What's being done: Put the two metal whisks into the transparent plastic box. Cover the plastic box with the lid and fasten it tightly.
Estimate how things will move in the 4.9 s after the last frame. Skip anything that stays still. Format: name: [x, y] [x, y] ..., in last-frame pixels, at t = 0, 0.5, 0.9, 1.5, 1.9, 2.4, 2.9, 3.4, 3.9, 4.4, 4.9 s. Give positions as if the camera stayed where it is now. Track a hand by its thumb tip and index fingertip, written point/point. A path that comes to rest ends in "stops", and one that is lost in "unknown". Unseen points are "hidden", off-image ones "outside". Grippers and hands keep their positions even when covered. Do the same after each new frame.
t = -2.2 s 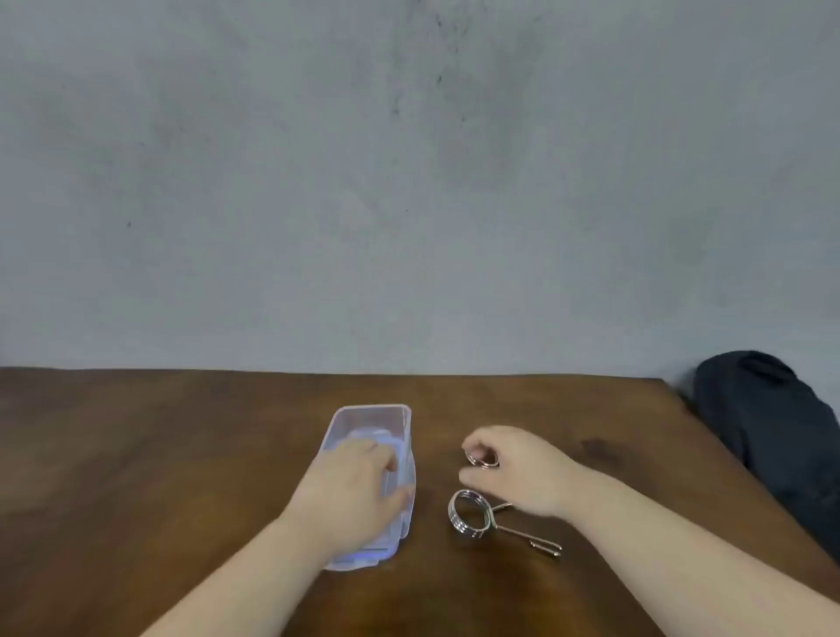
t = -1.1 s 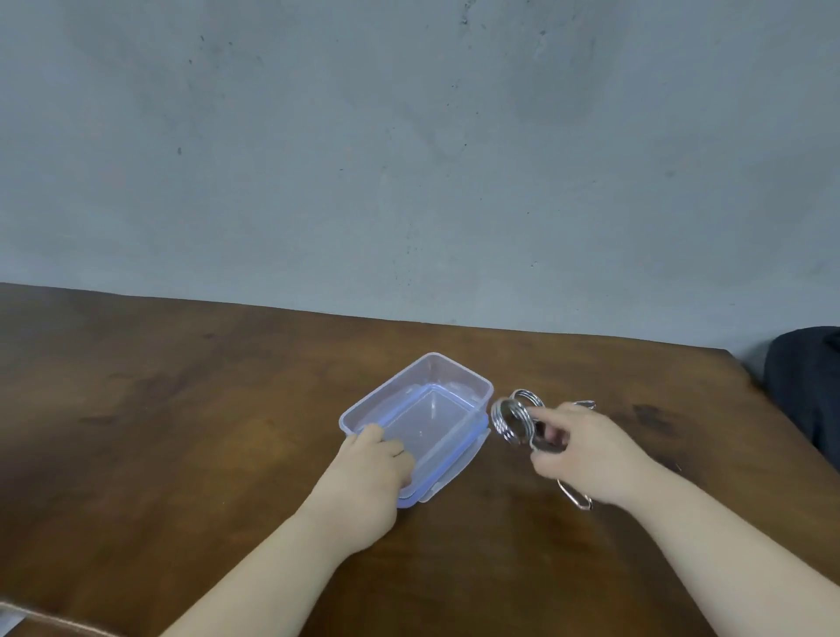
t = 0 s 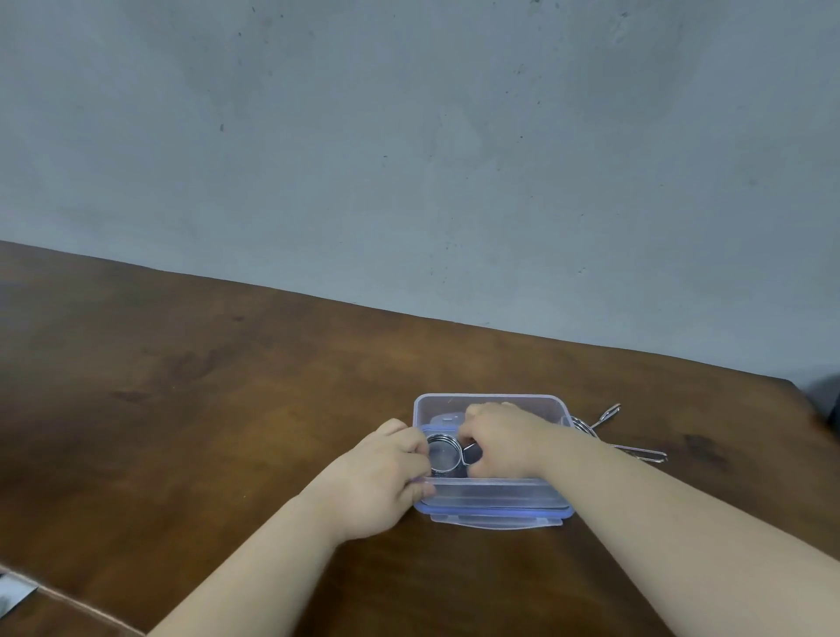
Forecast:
transparent plastic box: [493, 454] [492, 454] [495, 454] [492, 454] [495, 455] [499, 459] [498, 459] [497, 460] [501, 456] [543, 413] [533, 457]
clear lid with blue rim: [495, 473] [494, 474] [497, 475] [499, 475] [501, 477] [501, 482] [500, 481] [499, 482] [500, 484] [509, 494] [514, 506]
coiled metal whisk: [465, 456] [522, 442] stops
coiled metal whisk: [597, 435] [597, 435] [597, 435] [615, 446] [630, 406] [487, 453] [486, 457] [505, 461] [556, 441] stops
left hand: [435, 480]/[420, 488] [433, 475]/[424, 481] [425, 469]/[424, 476] [436, 491]/[436, 487] [435, 495]/[441, 472] [435, 492]/[435, 472] [434, 491]/[430, 474] [435, 491]/[435, 469] [443, 505]/[423, 444] [450, 526]/[454, 525] [430, 410]/[436, 427]
right hand: [468, 465]/[477, 464] [474, 439]/[460, 423] [620, 451]/[604, 398] [602, 460]/[606, 441] [606, 413]/[609, 405] [496, 468]/[499, 458] [489, 477]/[502, 464] [512, 455]/[513, 460] [524, 494]/[554, 509] [574, 451]/[605, 471] [568, 498]/[598, 516]

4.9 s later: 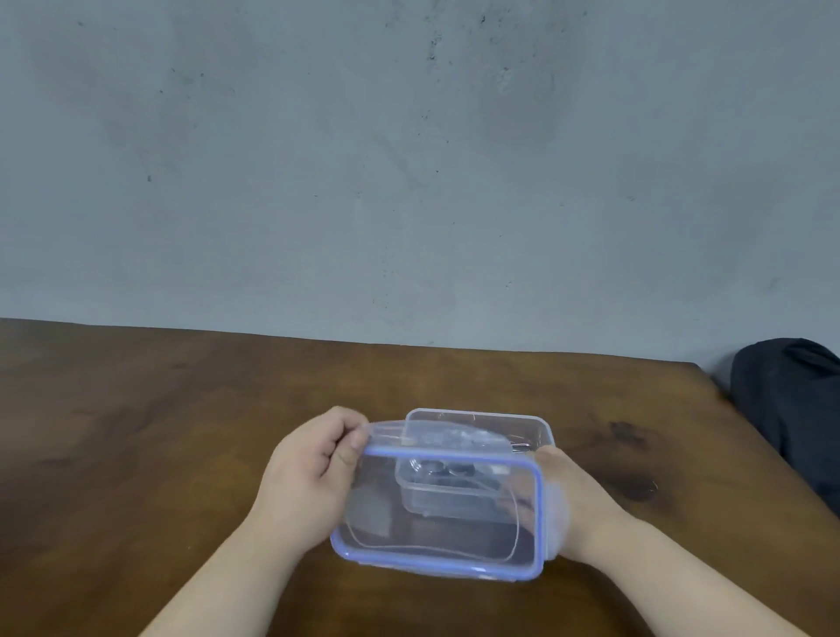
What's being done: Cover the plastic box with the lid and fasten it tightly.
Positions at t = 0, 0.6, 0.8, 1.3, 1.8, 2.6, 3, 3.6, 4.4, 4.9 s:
clear lid with blue rim: [442, 507] [476, 458] [476, 450] [480, 448] [485, 447] [484, 448] [485, 452] stops
left hand: [360, 429]/[366, 443] [432, 380]/[429, 404] [439, 382]/[433, 404] [446, 383]/[437, 401] [433, 367]/[418, 388] [415, 415]/[427, 424] [419, 398]/[422, 420] [422, 399]/[446, 411] [479, 514]/[484, 412] [482, 508]/[484, 413]
right hand: [506, 495]/[529, 507] [545, 424]/[552, 447] [549, 419]/[549, 436] [554, 420]/[558, 416] [548, 407]/[555, 430] [549, 410]/[538, 432] [542, 404]/[544, 439] [519, 406]/[514, 428] [513, 403]/[509, 426] [507, 513]/[486, 413]

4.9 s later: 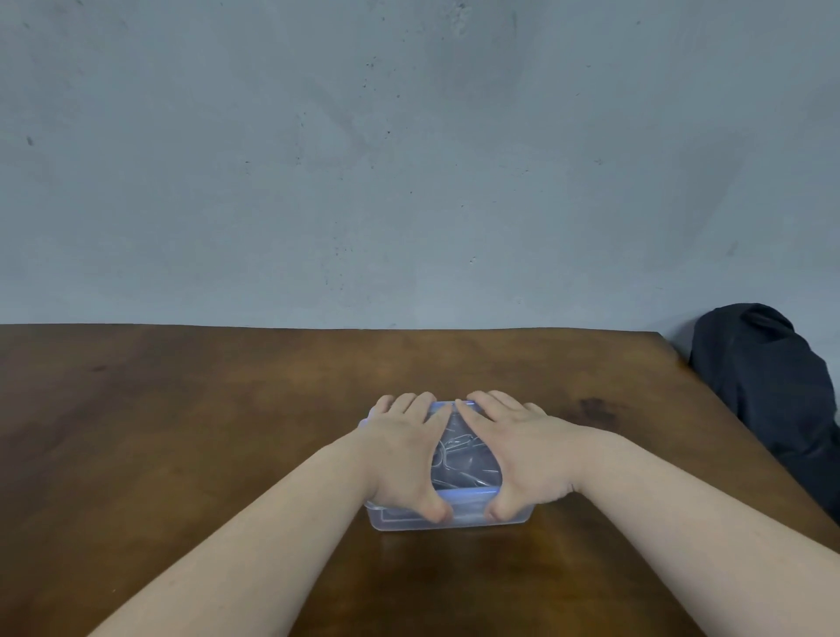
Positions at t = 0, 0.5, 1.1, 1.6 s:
left hand: [452, 511]/[451, 404] [457, 507]/[428, 396] [402, 454]/[404, 389] [427, 505]/[407, 401]
right hand: [480, 514]/[454, 403] [476, 513]/[461, 402] [485, 454]/[480, 392] [472, 500]/[471, 401]

